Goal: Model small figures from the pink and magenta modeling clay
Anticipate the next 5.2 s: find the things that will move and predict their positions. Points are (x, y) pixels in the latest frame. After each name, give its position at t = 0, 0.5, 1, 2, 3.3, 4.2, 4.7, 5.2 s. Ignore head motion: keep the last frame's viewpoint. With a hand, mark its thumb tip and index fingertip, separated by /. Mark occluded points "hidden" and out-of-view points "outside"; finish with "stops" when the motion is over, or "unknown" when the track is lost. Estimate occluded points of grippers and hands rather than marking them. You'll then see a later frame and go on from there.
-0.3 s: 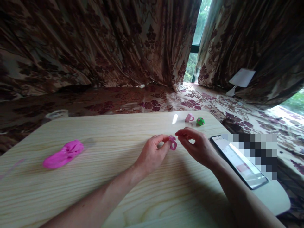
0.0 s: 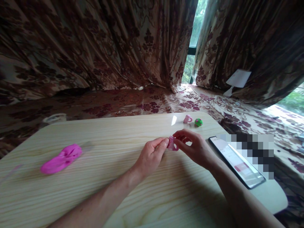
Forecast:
left hand: (169, 141)/(177, 144) (172, 144)/(176, 143) (170, 145)/(174, 140) (168, 144)/(169, 145) (169, 146)/(170, 149) stops
right hand: (176, 140)/(174, 141) (178, 141)/(174, 142) (177, 142)/(175, 146) (175, 145)/(173, 147) (175, 147)/(173, 148) (172, 149)/(171, 150) (173, 146)/(172, 145) (174, 147)/(172, 149)

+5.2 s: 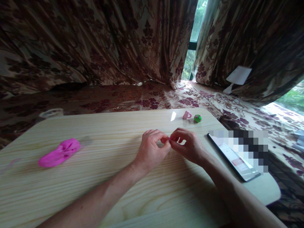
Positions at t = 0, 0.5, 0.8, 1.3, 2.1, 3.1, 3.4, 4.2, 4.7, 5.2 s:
small pink clay figure: (169, 140) (171, 139) (172, 141) (171, 136) (148, 139) (147, 139) (148, 139) (149, 131) (147, 133) (145, 139)
left hand: (168, 141)/(168, 145) (163, 134)/(168, 136) (172, 142)/(176, 139) (170, 138)/(174, 136) (149, 138)/(152, 140) (150, 141)/(152, 141) (149, 139)/(151, 141) (142, 132)/(149, 139) (145, 136)/(148, 131) (146, 141)/(146, 141)
right hand: (173, 142)/(171, 144) (176, 135)/(174, 139) (179, 130)/(174, 133) (176, 133)/(172, 131) (152, 138)/(146, 134) (150, 138)/(148, 140) (151, 133)/(146, 136) (151, 130)/(148, 127) (149, 136)/(147, 135) (147, 137)/(149, 135)

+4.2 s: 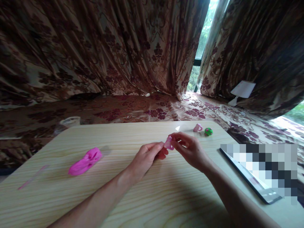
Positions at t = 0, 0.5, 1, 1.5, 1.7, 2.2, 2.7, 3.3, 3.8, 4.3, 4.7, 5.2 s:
small pink clay figure: (169, 143) (167, 145) (164, 151) (165, 153) (166, 154) (167, 154) (168, 153) (167, 149) (164, 148) stops
left hand: (163, 144)/(169, 151) (166, 148)/(167, 143) (164, 152)/(164, 152) (164, 153)/(164, 156) (166, 153)/(165, 155) (165, 154)/(166, 156) (167, 153)/(168, 154) (164, 147)/(167, 148) (162, 144)/(164, 151) (164, 147)/(169, 142) (163, 146)/(168, 139) (163, 145)/(169, 142)
right hand: (173, 142)/(169, 139) (169, 148)/(166, 147) (167, 149)/(167, 147) (168, 149)/(166, 148) (169, 149)/(168, 151) (168, 149)/(167, 152) (171, 145)/(169, 151) (167, 151)/(166, 151) (167, 150)/(166, 151) (167, 150)/(166, 149) (168, 150)/(166, 150) (169, 146)/(165, 148)

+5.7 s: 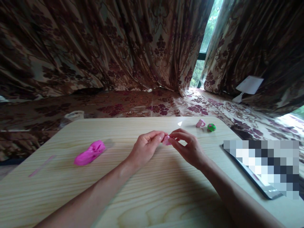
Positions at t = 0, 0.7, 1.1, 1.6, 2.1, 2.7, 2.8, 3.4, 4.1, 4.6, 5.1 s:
small pink clay figure: (167, 140) (171, 146) (171, 147) (167, 139) (167, 139) (166, 140) (166, 143) (166, 144) (167, 144) (169, 143) (168, 138)
left hand: (164, 135)/(168, 134) (168, 143)/(175, 147) (170, 144)/(175, 148) (169, 139)/(171, 138) (170, 139)/(171, 136) (167, 142)/(168, 136) (166, 144)/(167, 140) (163, 146)/(166, 142) (166, 148)/(169, 145) (171, 146)/(171, 143) (168, 141)/(169, 137)
right hand: (171, 140)/(168, 141) (174, 139)/(169, 139) (174, 138)/(170, 142) (176, 140)/(164, 132) (178, 141)/(164, 131) (172, 141)/(168, 139) (172, 143)/(168, 143) (173, 145)/(168, 143) (172, 143)/(169, 144) (172, 139)/(172, 138) (172, 142)/(166, 139)

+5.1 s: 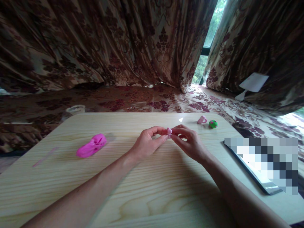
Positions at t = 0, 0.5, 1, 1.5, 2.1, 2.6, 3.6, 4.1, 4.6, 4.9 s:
small pink clay figure: (169, 133) (169, 133) (171, 130) (166, 130) (168, 133) (167, 134) (168, 136) (168, 139) stops
left hand: (169, 136)/(170, 132) (168, 136)/(171, 132) (170, 135)/(171, 129) (168, 133)/(169, 131) (167, 133)/(171, 130) (169, 135)/(171, 134) (171, 138)/(169, 135) (169, 138)/(171, 139) (169, 140)/(171, 142) (168, 141)/(170, 142)
right hand: (173, 137)/(167, 134) (170, 137)/(168, 136) (172, 134)/(169, 133) (176, 130)/(171, 131) (172, 134)/(171, 135) (175, 134)/(169, 126) (176, 132)/(169, 128) (175, 136)/(166, 134) stops

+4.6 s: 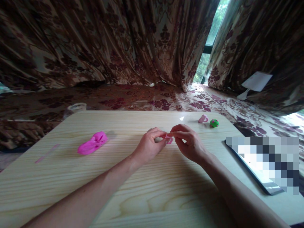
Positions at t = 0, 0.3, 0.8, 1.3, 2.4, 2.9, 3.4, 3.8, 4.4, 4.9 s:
small pink clay figure: (169, 139) (169, 139) (171, 141) (171, 143) (172, 143) (172, 143) (172, 142) (172, 146) (169, 138) (168, 138)
left hand: (170, 139)/(172, 141) (169, 140)/(171, 141) (172, 141)/(173, 142) (172, 144)/(174, 142) (171, 144)/(172, 144) (171, 144)/(170, 142) (171, 143)/(172, 143) (172, 146)/(175, 146) (170, 140)/(169, 138) (167, 140)/(168, 138)
right hand: (177, 136)/(166, 135) (178, 136)/(166, 135) (180, 133)/(169, 131) (173, 140)/(170, 141) (173, 138)/(174, 145) (173, 138)/(174, 143) (176, 135)/(172, 138) (173, 139)/(172, 143) (176, 132)/(174, 136) (171, 137)/(171, 138)

